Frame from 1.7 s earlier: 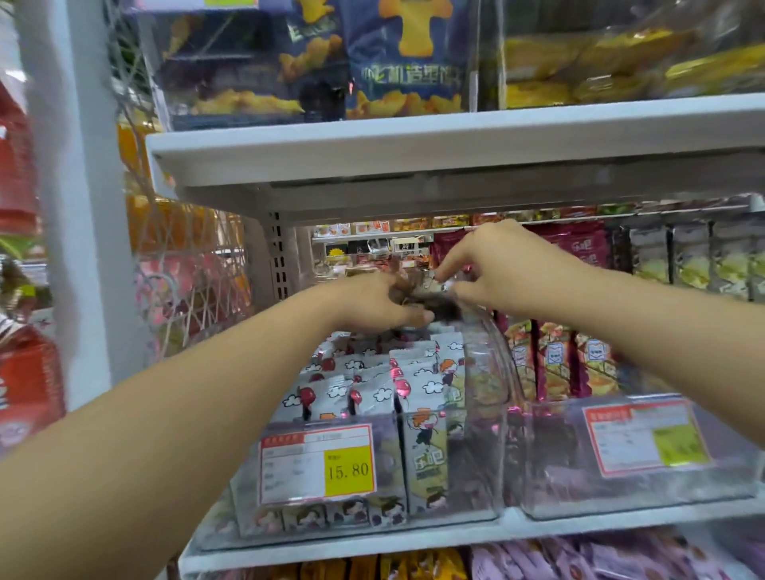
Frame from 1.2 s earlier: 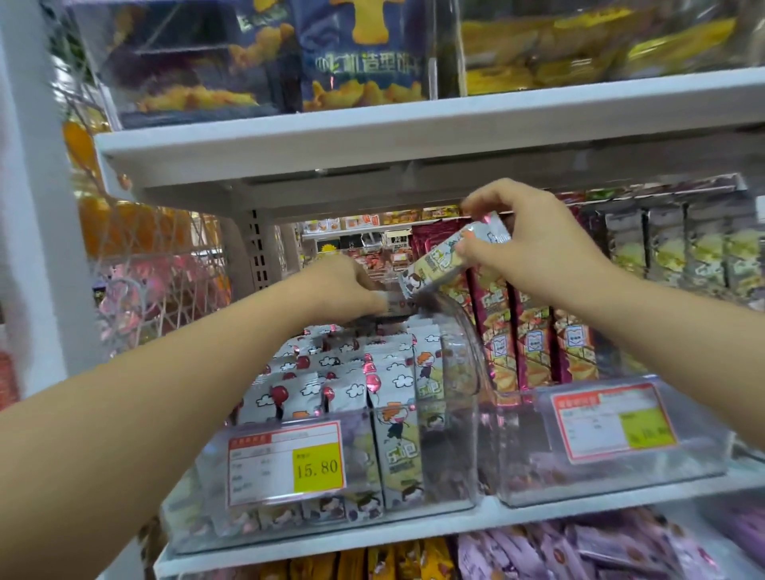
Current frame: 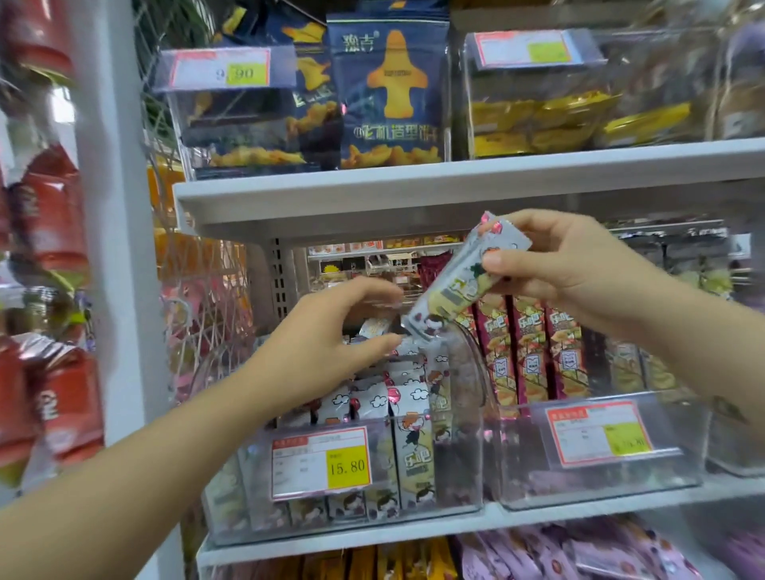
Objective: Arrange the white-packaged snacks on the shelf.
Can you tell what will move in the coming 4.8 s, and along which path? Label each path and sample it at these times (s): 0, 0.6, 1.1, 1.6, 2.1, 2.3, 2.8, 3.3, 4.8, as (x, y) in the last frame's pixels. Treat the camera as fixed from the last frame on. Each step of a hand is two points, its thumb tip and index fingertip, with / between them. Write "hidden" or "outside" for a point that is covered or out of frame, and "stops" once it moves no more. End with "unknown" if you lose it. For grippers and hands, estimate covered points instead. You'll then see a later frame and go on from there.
white cartoon snack packet: (469, 279) (447, 453) (445, 439) stops
white cartoon snack packet: hidden (287, 340) (297, 318) (305, 302) (299, 302) (321, 315) (352, 317) (367, 314) (445, 269)
white cartoon snack packet: hidden (374, 325) (374, 325) (374, 333) (386, 307) (407, 291) (464, 288) (454, 407) hidden
left hand: (408, 339)/(412, 292) (417, 396)/(409, 403) (319, 333)/(317, 297) (307, 309)/(306, 294) (289, 274)/(300, 258) (316, 300)/(342, 277) (376, 299)/(353, 260) (382, 291)/(364, 253) (443, 399)/(439, 370)
right hand: (481, 267)/(475, 243) (415, 398)/(436, 396) (409, 324)/(398, 324) (398, 326)/(355, 322) (386, 316)/(382, 298) (414, 281)/(422, 257) (466, 268)/(472, 234) (440, 377)/(421, 347) (442, 269)/(445, 226)

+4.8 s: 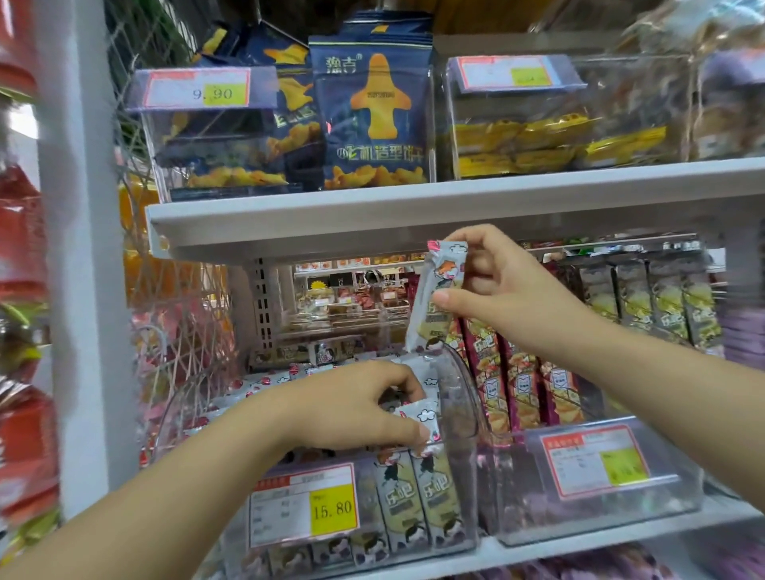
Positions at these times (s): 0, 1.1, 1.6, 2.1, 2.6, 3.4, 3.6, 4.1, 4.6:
white cartoon snack packet: hidden hidden hidden (343, 345) (362, 330) (434, 344) (430, 357) hidden hidden
left hand: (434, 427)/(430, 396) (429, 428)/(414, 405) (332, 346)/(323, 330) (337, 356)/(318, 354) (335, 342)/(337, 314) (399, 376)/(405, 376) (406, 392)/(406, 399) (410, 388)/(406, 400) (384, 375)/(385, 344)
right hand: (430, 291)/(432, 247) (427, 386)/(414, 398) (416, 348)/(402, 348) (418, 340)/(403, 350) (417, 343)/(404, 317) (404, 327)/(396, 288) (406, 349)/(399, 312) (432, 405)/(422, 403) (433, 398)/(405, 386)

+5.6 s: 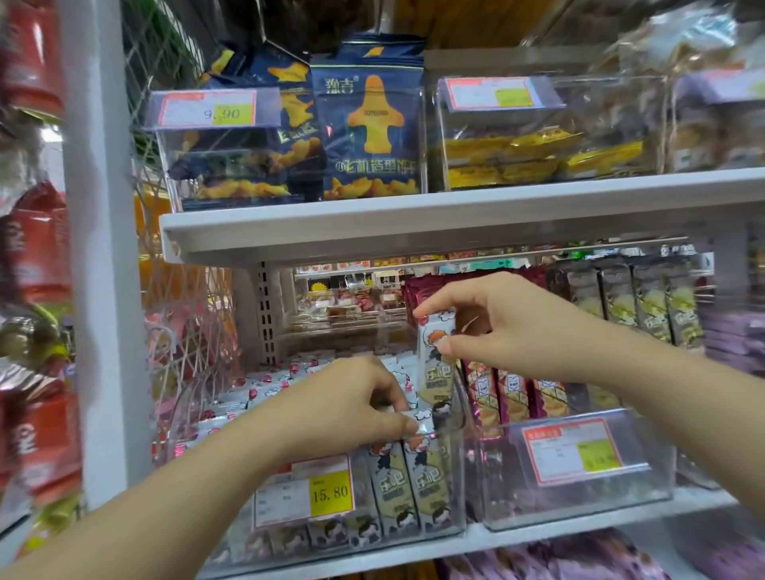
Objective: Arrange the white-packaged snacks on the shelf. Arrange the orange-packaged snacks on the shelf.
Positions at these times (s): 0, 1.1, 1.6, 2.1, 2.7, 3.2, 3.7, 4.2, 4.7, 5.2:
clear plastic bin of white snacks: (329, 472) (329, 472) (329, 472) (329, 472) (329, 466) (331, 465) (335, 457) stops
white cartoon snack packet: (435, 365) (421, 386) hidden hidden hidden hidden hidden hidden hidden hidden
left hand: (423, 422)/(403, 420) (416, 402)/(404, 411) (416, 410)/(405, 416) (383, 401)/(391, 390) (328, 468)/(339, 414) (279, 477)/(297, 433) (270, 532)/(294, 472) outside outside outside
right hand: (428, 339)/(405, 316) (431, 420)/(408, 398) (421, 420)/(413, 413) (425, 402)/(399, 387) (365, 488)/(383, 427) (327, 498)/(319, 413) (333, 556)/(318, 476) outside outside outside

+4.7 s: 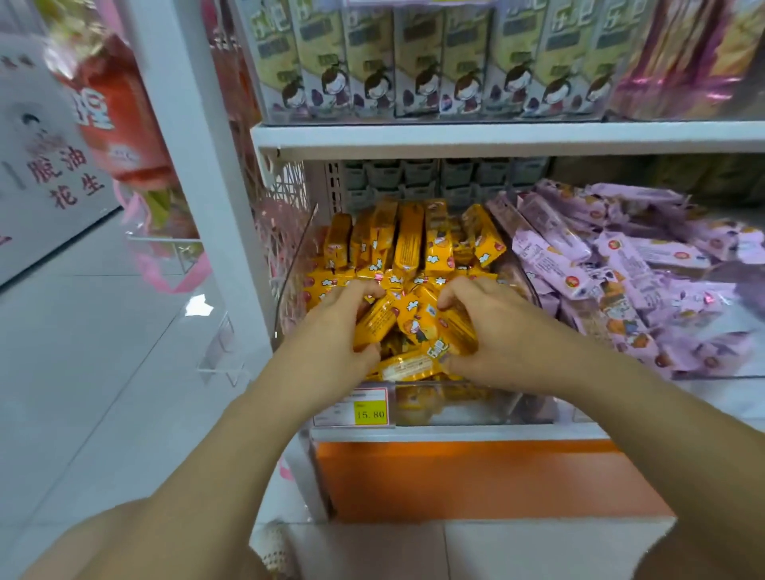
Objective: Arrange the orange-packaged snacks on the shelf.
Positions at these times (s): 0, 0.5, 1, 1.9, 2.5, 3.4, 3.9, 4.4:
orange snack packet: (375, 321) (341, 261) (357, 233) (345, 248) hidden hidden hidden hidden
bunch of orange snack packets: (433, 321) (441, 260) (444, 211) (444, 213) hidden hidden hidden hidden
orange snack packet: hidden (386, 318) (386, 318) (384, 321) (430, 209) (445, 198) hidden hidden
orange snack packet: hidden (366, 345) (366, 345) (366, 345) (366, 345) (373, 337) (369, 294) (366, 290)
left hand: (380, 343)/(387, 286) (353, 286)/(342, 243) (374, 244)/(361, 221) (365, 331)/(382, 295) (360, 267)/(340, 222) (377, 345)/(391, 309) (376, 299)/(379, 256) (370, 294)/(364, 246)
right hand: (436, 355)/(432, 303) (426, 284)/(449, 229) (422, 225)/(444, 200) (389, 340)/(383, 288) (421, 223)/(427, 207) (398, 272)/(385, 208) (386, 263)/(390, 188) (401, 257)/(397, 193)

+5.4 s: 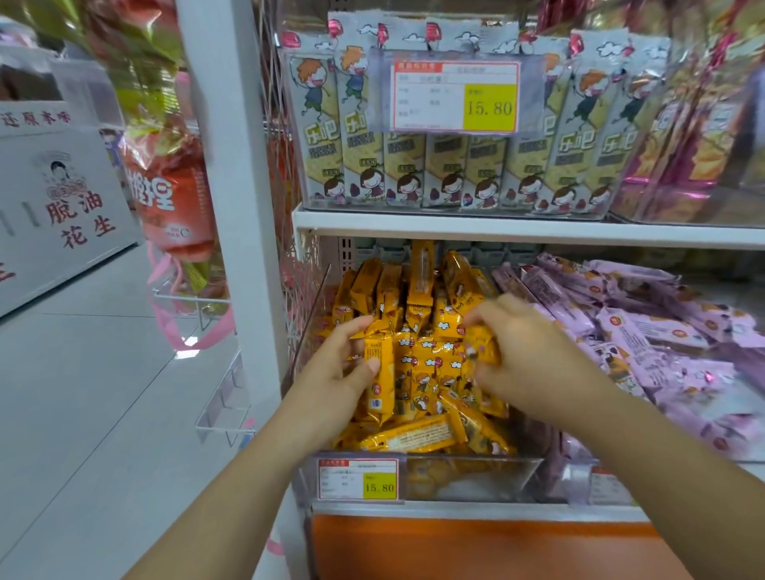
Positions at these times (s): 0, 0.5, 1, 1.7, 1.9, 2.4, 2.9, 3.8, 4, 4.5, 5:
orange snack packet: (379, 377) (396, 375) (393, 363) (371, 343) (373, 341) (356, 334) (365, 339) (424, 337) (477, 354) (513, 360) hidden
orange snack packet: (485, 365) (466, 362) (409, 376) (406, 373) (400, 377) (375, 370) (389, 380) (446, 380) (491, 401) (520, 406) hidden
orange snack packet: (478, 427) (478, 427) (478, 427) (478, 427) (468, 417) (464, 355) (494, 404) hidden hidden hidden hidden
orange snack packet: (414, 435) (414, 435) (414, 435) (414, 435) (414, 435) (414, 435) (414, 435) (513, 388) (532, 406) (547, 405) (523, 434)
left hand: (380, 354)/(380, 306) (381, 349)/(389, 314) (384, 335)/(407, 355) (402, 371)/(381, 310) (397, 371)/(378, 299) (378, 370)/(366, 291) (393, 375)/(381, 294) (442, 378)/(437, 305) (492, 389)/(491, 321) (510, 397)/(516, 334) (460, 383)/(478, 373)
right hand: (473, 356)/(456, 317) (470, 360)/(465, 315) (453, 347)/(445, 316) (454, 365)/(449, 345) (460, 403)/(433, 368) (462, 353)/(463, 315) (497, 389)/(459, 357) (506, 379)/(493, 341) (524, 400)/(521, 364) (542, 401)/(538, 370) (512, 443)/(501, 402)

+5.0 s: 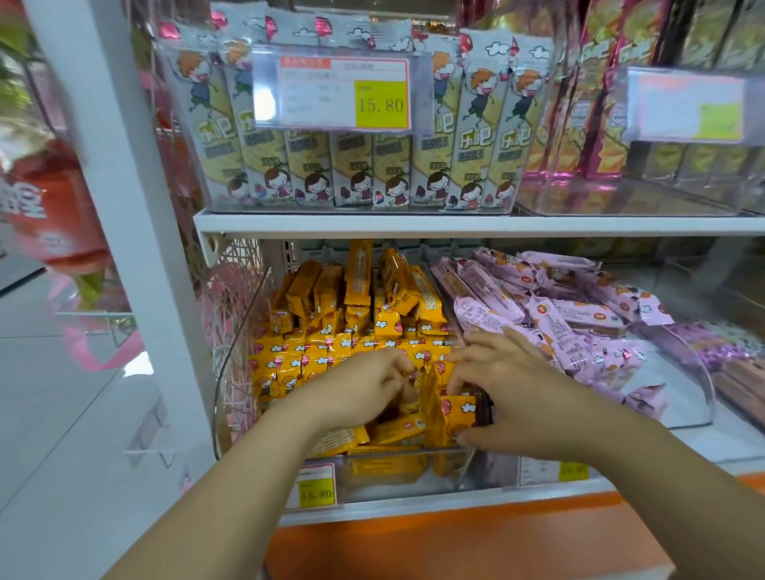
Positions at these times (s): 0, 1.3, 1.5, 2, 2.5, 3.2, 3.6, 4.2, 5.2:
orange snack packet: (454, 425) (456, 421) (455, 421) (456, 423) (457, 420) (447, 441) stops
orange snack packet: (397, 428) (404, 433) (402, 433) (405, 435) (411, 425) (394, 404) (381, 366) (412, 302) (393, 411)
orange snack packet: (388, 466) (388, 466) (388, 466) (388, 466) (391, 455) (389, 434) (376, 401) (376, 341) (357, 334)
left hand: (400, 379)/(418, 368) (393, 450)/(405, 424) (395, 449)/(408, 417) (403, 467)/(395, 432) (405, 437)/(409, 404) (404, 429)/(420, 370) (367, 390)/(383, 332) (359, 343)/(336, 266) (348, 324)/(349, 287)
right hand: (444, 434)/(435, 394) (442, 429)/(434, 390) (442, 429)/(433, 389) (443, 433)/(434, 393) (445, 430)/(434, 391) (445, 428)/(435, 414) (420, 375)/(405, 343) (432, 312)/(444, 279) (398, 383)/(383, 352)

